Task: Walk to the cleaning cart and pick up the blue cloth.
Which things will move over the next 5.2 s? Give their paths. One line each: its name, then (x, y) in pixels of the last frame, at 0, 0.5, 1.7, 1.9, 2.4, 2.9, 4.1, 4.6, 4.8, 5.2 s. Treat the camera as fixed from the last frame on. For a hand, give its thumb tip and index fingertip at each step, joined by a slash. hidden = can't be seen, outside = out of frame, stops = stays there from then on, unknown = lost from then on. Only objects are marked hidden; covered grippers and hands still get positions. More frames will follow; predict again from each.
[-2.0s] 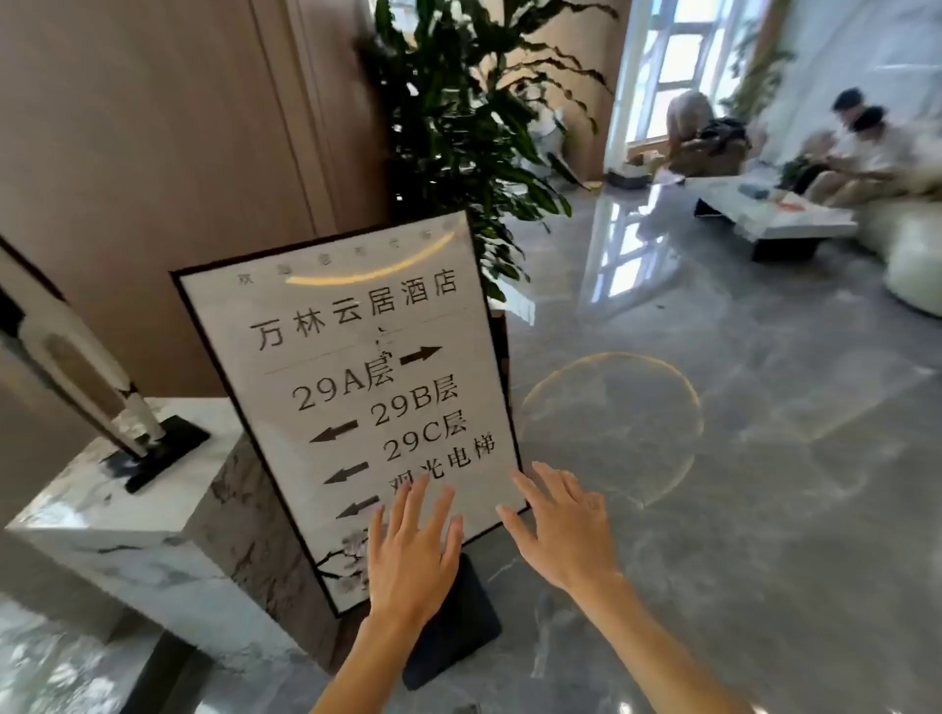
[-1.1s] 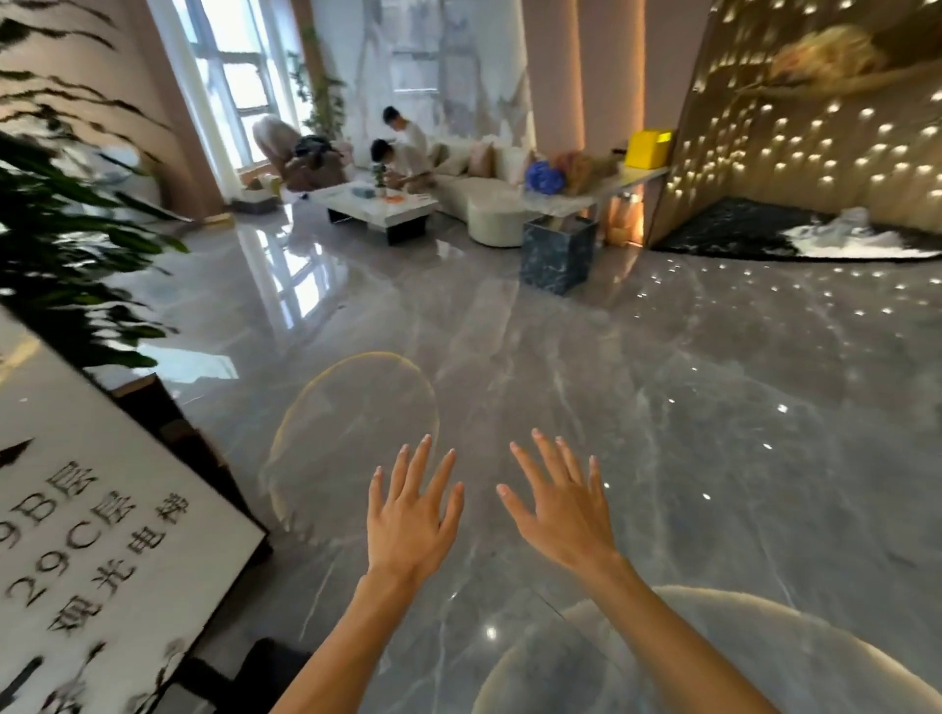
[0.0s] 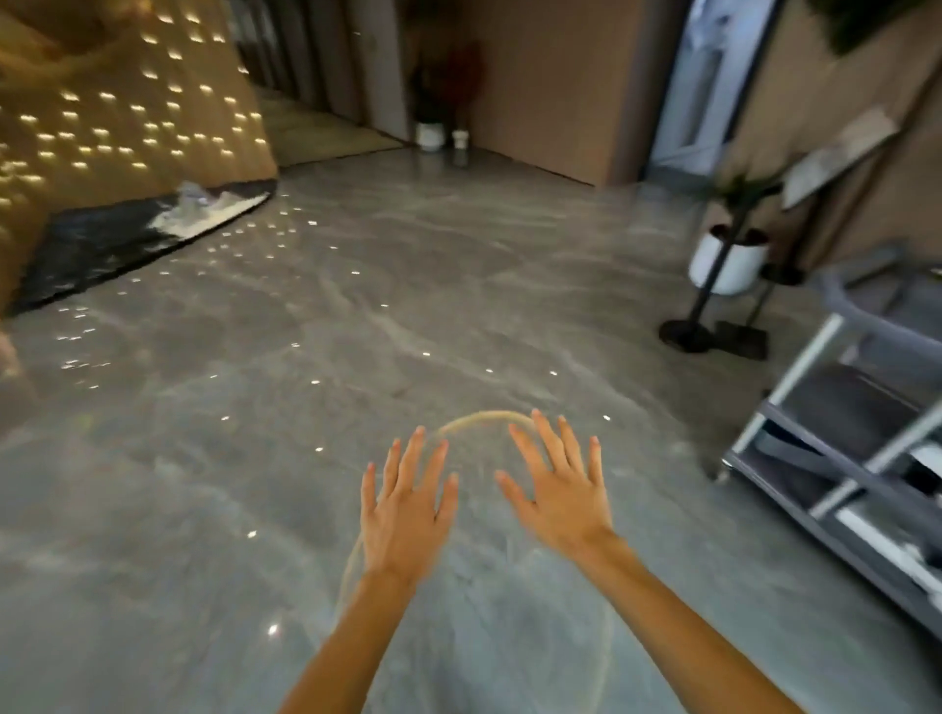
left hand: (451, 479)/(443, 451) (652, 504)/(651, 472) outside outside outside outside outside outside outside outside
right hand: (504, 475)/(518, 426) (714, 531)/(752, 491) outside outside outside outside outside outside outside outside

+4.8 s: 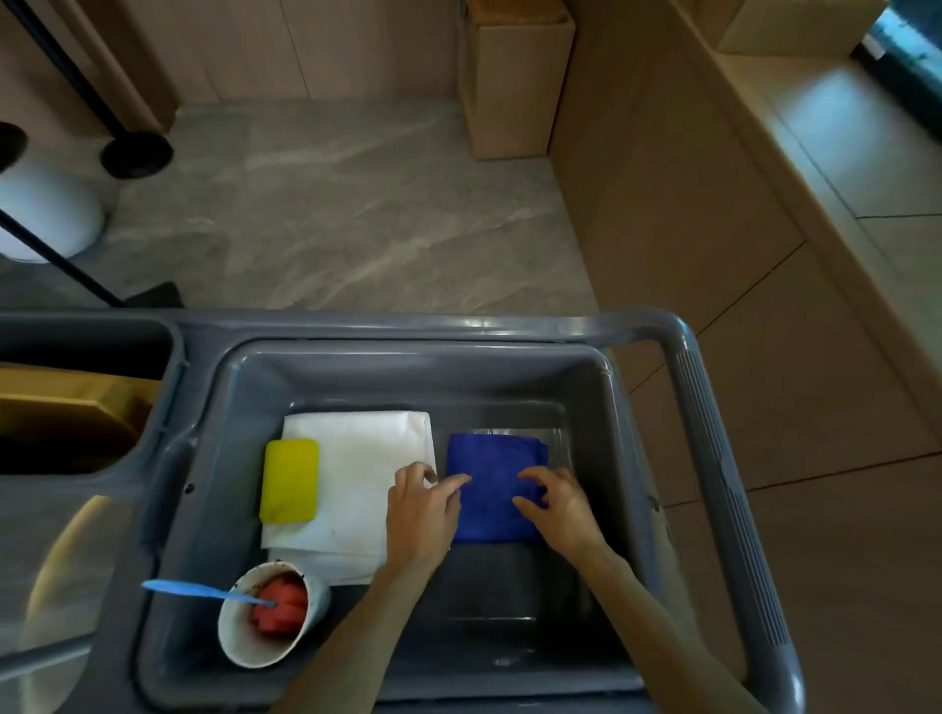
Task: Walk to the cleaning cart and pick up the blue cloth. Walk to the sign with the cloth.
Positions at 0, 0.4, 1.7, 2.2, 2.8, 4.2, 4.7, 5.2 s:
blue cleaning cloth: (496, 487) (495, 486) (497, 468) (506, 422) (486, 295) hidden hidden hidden
left hand: (460, 493)/(462, 474) (461, 493)/(459, 470) (457, 455)/(454, 449) (448, 408)/(453, 401) (382, 257)/(384, 236) unknown
right hand: (515, 501)/(518, 475) (519, 506)/(518, 473) (548, 480)/(535, 462) (567, 409)/(559, 395) (584, 256)/(570, 253) unknown

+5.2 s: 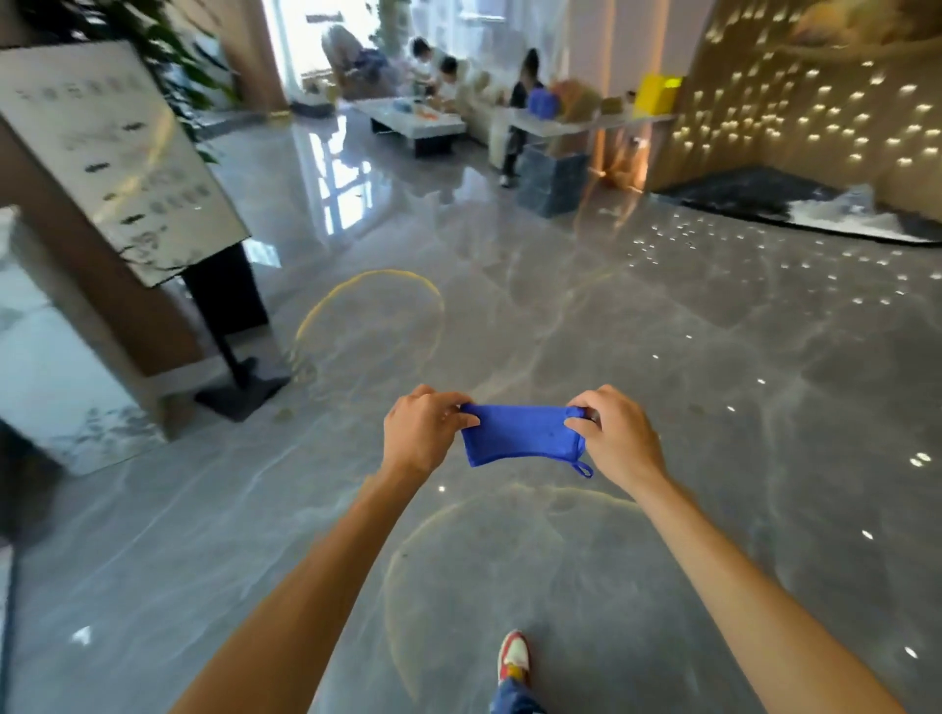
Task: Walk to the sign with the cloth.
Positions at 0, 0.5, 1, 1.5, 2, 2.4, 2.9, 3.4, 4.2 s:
blue cleaning cloth: (521, 433) (398, 345) (329, 313) (248, 274) (227, 250) (213, 227) (216, 197) (209, 191) (161, 188)
left hand: (468, 413)/(469, 403) (349, 341)/(348, 336) (283, 315)/(281, 311) (205, 274)/(204, 273) (192, 253)/(191, 252) (183, 231)/(182, 229) (186, 202)/(186, 193) (181, 199)/(181, 188) (141, 204)/(137, 191)
right hand: (572, 419)/(569, 417) (431, 324)/(429, 324) (356, 289)/(357, 290) (275, 255)/(276, 257) (254, 236)/(250, 236) (235, 213)/(233, 210) (232, 190)/(227, 181) (224, 184)/(218, 176) (163, 164)/(156, 181)

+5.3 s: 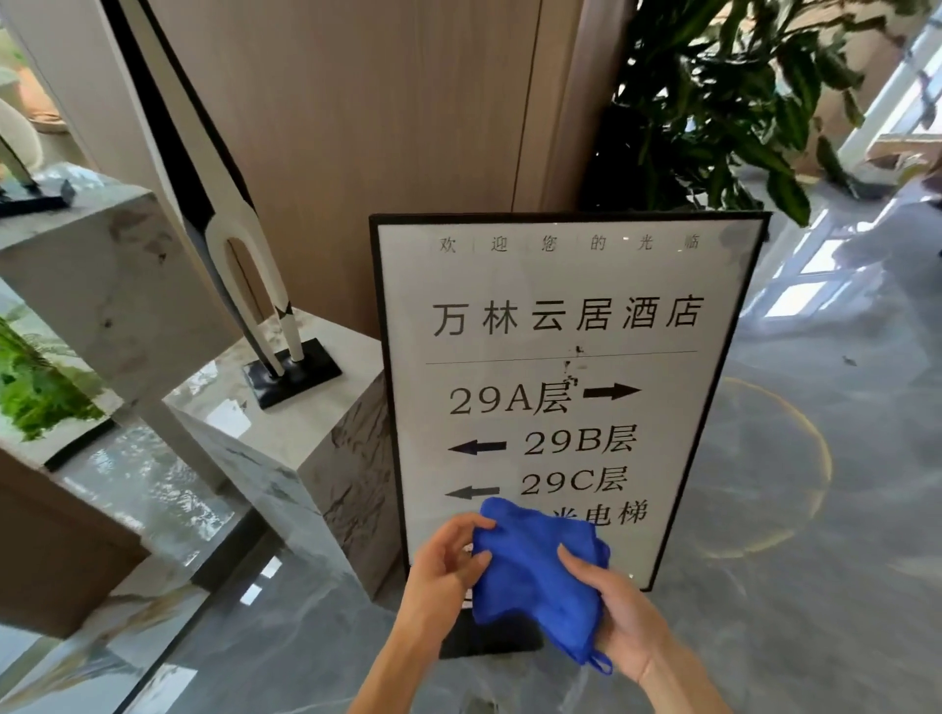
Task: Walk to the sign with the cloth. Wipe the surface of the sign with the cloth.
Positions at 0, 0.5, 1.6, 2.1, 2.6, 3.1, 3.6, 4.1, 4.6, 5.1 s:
blue cleaning cloth: (536, 570) (574, 515) (659, 366) (656, 363) (595, 357) (595, 350) (622, 351) (511, 383) (655, 378) (505, 412)
left hand: (482, 562)/(491, 533) (484, 512)/(508, 485) (410, 403)/(396, 362) (403, 407)/(390, 370) (417, 410)/(398, 367) (434, 426)/(423, 381) (421, 424)/(410, 392) (422, 434)/(409, 400) (423, 437)/(409, 404) (424, 439)/(414, 406)
right hand: (552, 555)/(526, 545) (612, 499)/(586, 485) (626, 369)/(659, 325) (654, 354)/(676, 318) (591, 346)/(611, 304) (591, 341)/(610, 302) (627, 332)/(651, 298) (457, 398)/(468, 350) (657, 359)/(672, 321) (447, 420)/(462, 370)

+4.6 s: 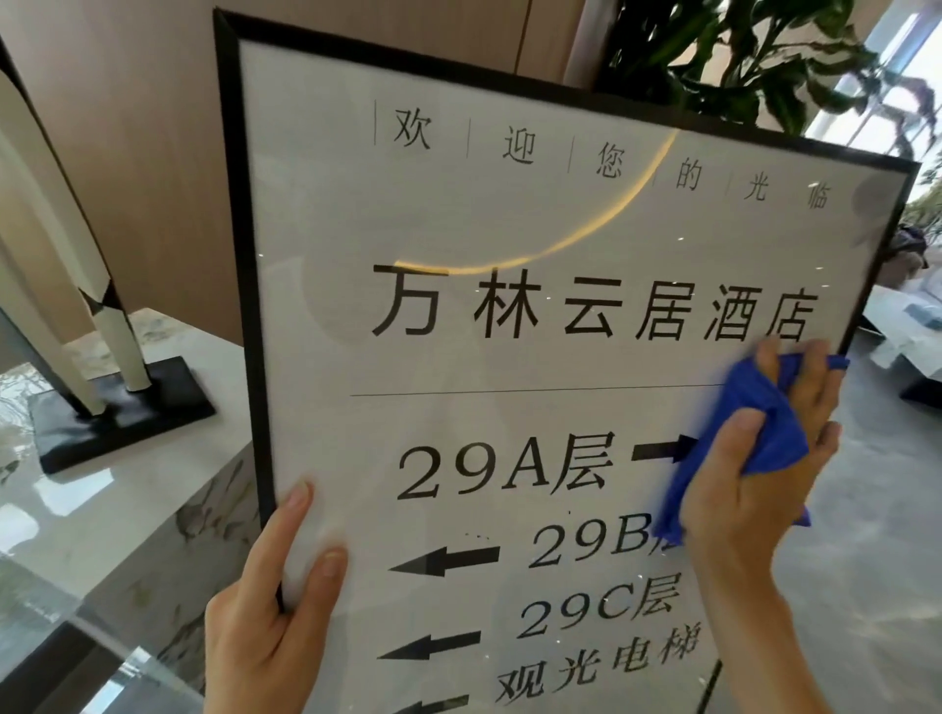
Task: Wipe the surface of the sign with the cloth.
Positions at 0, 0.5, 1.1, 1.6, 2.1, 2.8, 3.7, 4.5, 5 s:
blue cleaning cloth: (754, 434) (499, 497) (752, 453) (733, 487) (704, 538) (451, 622) (653, 672) hidden hidden
left hand: (330, 555)/(305, 482) (333, 557)/(316, 486) (330, 550)/(316, 489) (324, 609)/(281, 539) (307, 636)/(292, 596) (317, 661)/(285, 616) (312, 686)/(280, 620) unknown
right hand: (759, 403)/(780, 338) (384, 512)/(419, 413) (745, 430)/(770, 369) (719, 457)/(755, 401) (690, 520)/(720, 458) (360, 656)/(385, 576) (646, 648)/(684, 614) unknown

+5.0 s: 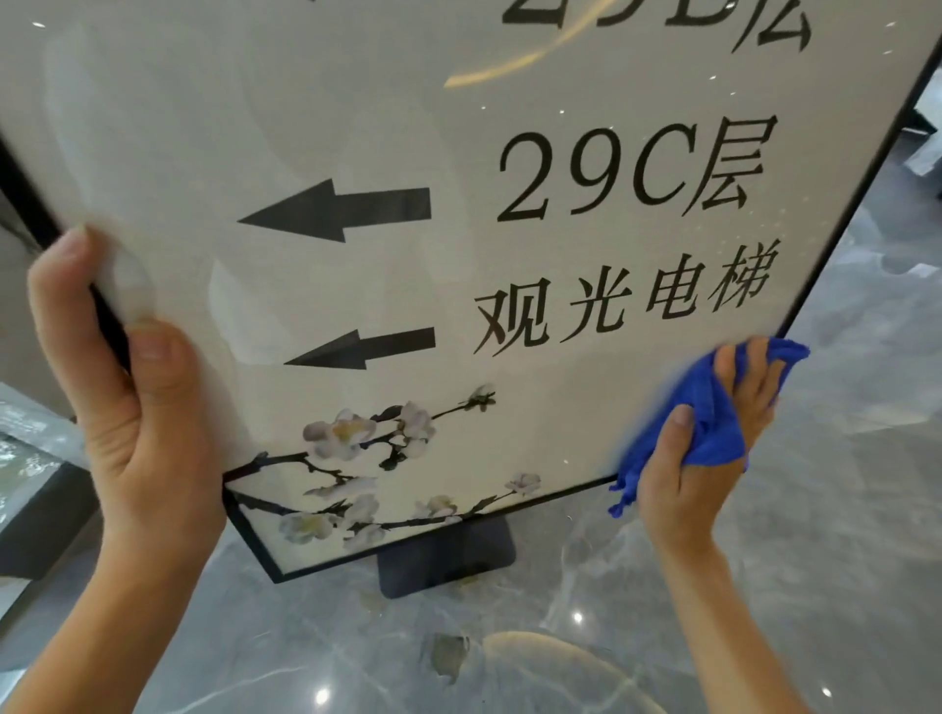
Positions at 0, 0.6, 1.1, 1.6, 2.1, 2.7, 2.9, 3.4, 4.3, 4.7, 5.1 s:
blue cleaning cloth: hidden (461, 450) (482, 401) (752, 254) (554, 138) (735, 324) (763, 304) outside outside outside hidden

